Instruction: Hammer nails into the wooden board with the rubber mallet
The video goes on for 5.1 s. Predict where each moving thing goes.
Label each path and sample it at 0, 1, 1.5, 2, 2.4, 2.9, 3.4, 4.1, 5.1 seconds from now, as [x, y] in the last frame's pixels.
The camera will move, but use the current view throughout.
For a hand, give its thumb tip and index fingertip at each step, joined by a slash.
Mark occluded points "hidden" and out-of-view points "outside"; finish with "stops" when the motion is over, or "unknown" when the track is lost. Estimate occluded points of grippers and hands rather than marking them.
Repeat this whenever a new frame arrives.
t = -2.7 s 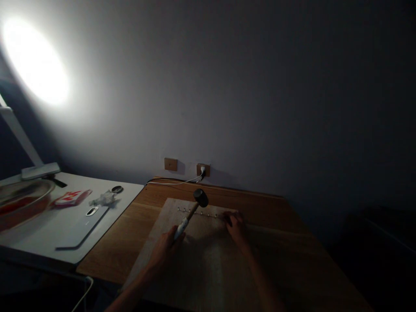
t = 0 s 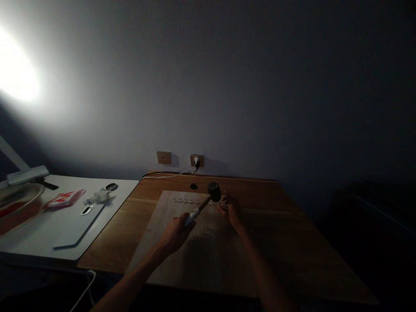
rubber mallet with black head and white handle: [202, 206] [194, 211] [202, 231] [206, 236] [205, 249] stops
light wooden board: [195, 238] [195, 238] [195, 238] [195, 238] [191, 236] [228, 240] [272, 241] [260, 238] [197, 247]
left hand: [192, 223]/[190, 226] [180, 230]/[182, 225] [178, 249]/[186, 238] [179, 254]/[189, 237] [148, 236]/[150, 229] [187, 244]/[189, 245] unknown
right hand: [218, 203]/[221, 192] [221, 205]/[225, 190] [230, 201]/[230, 192] [242, 215]/[239, 219] [236, 250]/[236, 236] [279, 249]/[274, 239] [337, 253]/[334, 249] [327, 262]/[332, 255] [239, 218]/[237, 217]

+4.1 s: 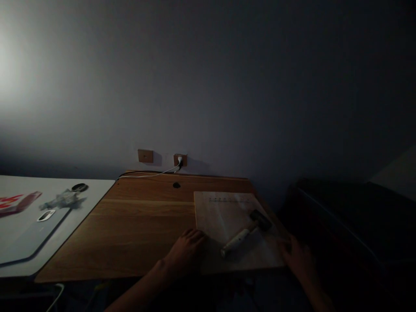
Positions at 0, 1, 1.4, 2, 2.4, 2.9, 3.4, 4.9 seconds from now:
light wooden board: [234, 228] [178, 242] stops
left hand: [206, 251]/[209, 247] [149, 214]/[154, 211] [155, 207]/[163, 204] [158, 205]/[162, 203] [158, 205]/[162, 204] [158, 205]/[161, 205] [158, 204]/[161, 205] [165, 207]/[166, 204]
right hand: [281, 241]/[284, 236] [218, 213]/[216, 212] [202, 204]/[203, 205] [202, 204]/[203, 202] [202, 203]/[204, 204] [202, 202]/[206, 206] [203, 202]/[205, 205] [194, 204]/[199, 205]

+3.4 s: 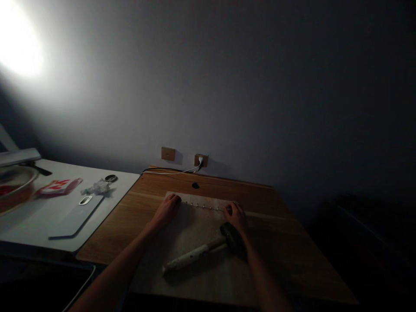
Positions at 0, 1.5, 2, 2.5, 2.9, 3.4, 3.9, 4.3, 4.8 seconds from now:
left hand: [178, 202]/[181, 203] [185, 206]/[187, 203] [187, 201]/[186, 203] unknown
right hand: [224, 206]/[226, 210] [215, 207]/[219, 208] [222, 192]/[221, 201] [209, 206]/[213, 208] [208, 203]/[209, 204] [207, 195]/[210, 201] [204, 199]/[206, 201] [212, 192]/[214, 198] [192, 196]/[190, 199]

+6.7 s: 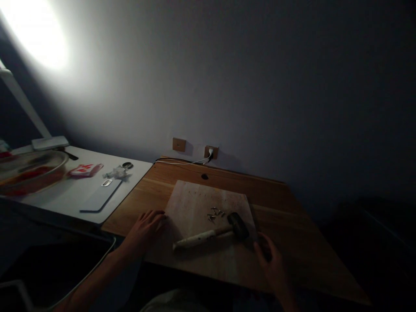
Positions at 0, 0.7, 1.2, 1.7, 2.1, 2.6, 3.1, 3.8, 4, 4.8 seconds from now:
rubber mallet with black head and white handle: [213, 233] [213, 233] [213, 233] [213, 233] [213, 233] [213, 233] [227, 233] [178, 184] [164, 181] [170, 182]
light wooden board: [207, 228] [177, 213] [162, 206] [171, 210] [205, 225] [220, 235] [215, 231] stops
small metal nail: hidden hidden hidden hidden hidden hidden hidden hidden [219, 200] [198, 188]
left hand: [164, 225]/[168, 220] [136, 210]/[139, 203] [118, 205]/[117, 197] [128, 214]/[136, 206] [166, 230]/[169, 222] [202, 253]/[205, 237] [206, 242]/[213, 241] [178, 203]/[175, 211] [169, 196]/[163, 206] [168, 198]/[166, 204]
right hand: [257, 242]/[257, 236] [215, 227]/[214, 219] [200, 224]/[198, 215] [208, 223]/[206, 218] [249, 234]/[246, 231] [267, 249]/[263, 239] [264, 243]/[257, 234] [225, 212]/[223, 213] [219, 203]/[216, 203] [200, 195]/[196, 189]

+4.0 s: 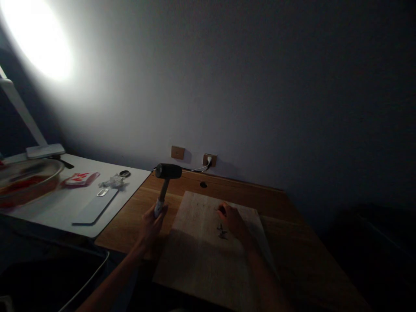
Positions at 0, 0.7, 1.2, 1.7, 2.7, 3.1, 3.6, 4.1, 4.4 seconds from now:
rubber mallet with black head and white handle: [163, 191] [167, 190] [172, 192] [183, 198] [186, 206] [191, 206] [198, 200] stops
small metal nail: [218, 210] [198, 197] [199, 196] [202, 195] [199, 202] stops
left hand: [168, 207]/[161, 217] [167, 208]/[164, 215] [169, 211]/[168, 215] [174, 216]/[173, 219] [172, 221]/[170, 222] [179, 222]/[174, 227] [190, 216]/[186, 222] stops
right hand: [219, 212]/[216, 212] [200, 204]/[195, 198] [200, 204]/[197, 196] [199, 205]/[199, 195] [195, 206]/[202, 189] [223, 216]/[215, 213] [226, 225]/[220, 226] [210, 209]/[206, 207] [206, 206]/[203, 205]

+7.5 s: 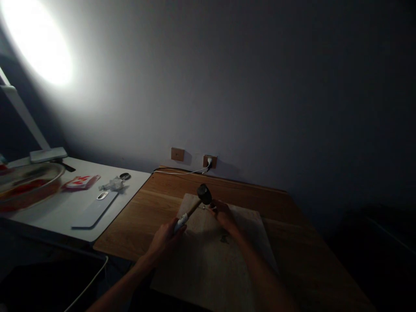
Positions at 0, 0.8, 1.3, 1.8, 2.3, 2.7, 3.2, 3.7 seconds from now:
right hand: [210, 209]/[207, 206] [209, 213]/[212, 198] [228, 228]/[220, 218] [225, 227]/[218, 224] [217, 210]/[214, 210] [217, 213]/[212, 207] [215, 211]/[213, 203] [218, 214]/[216, 198]

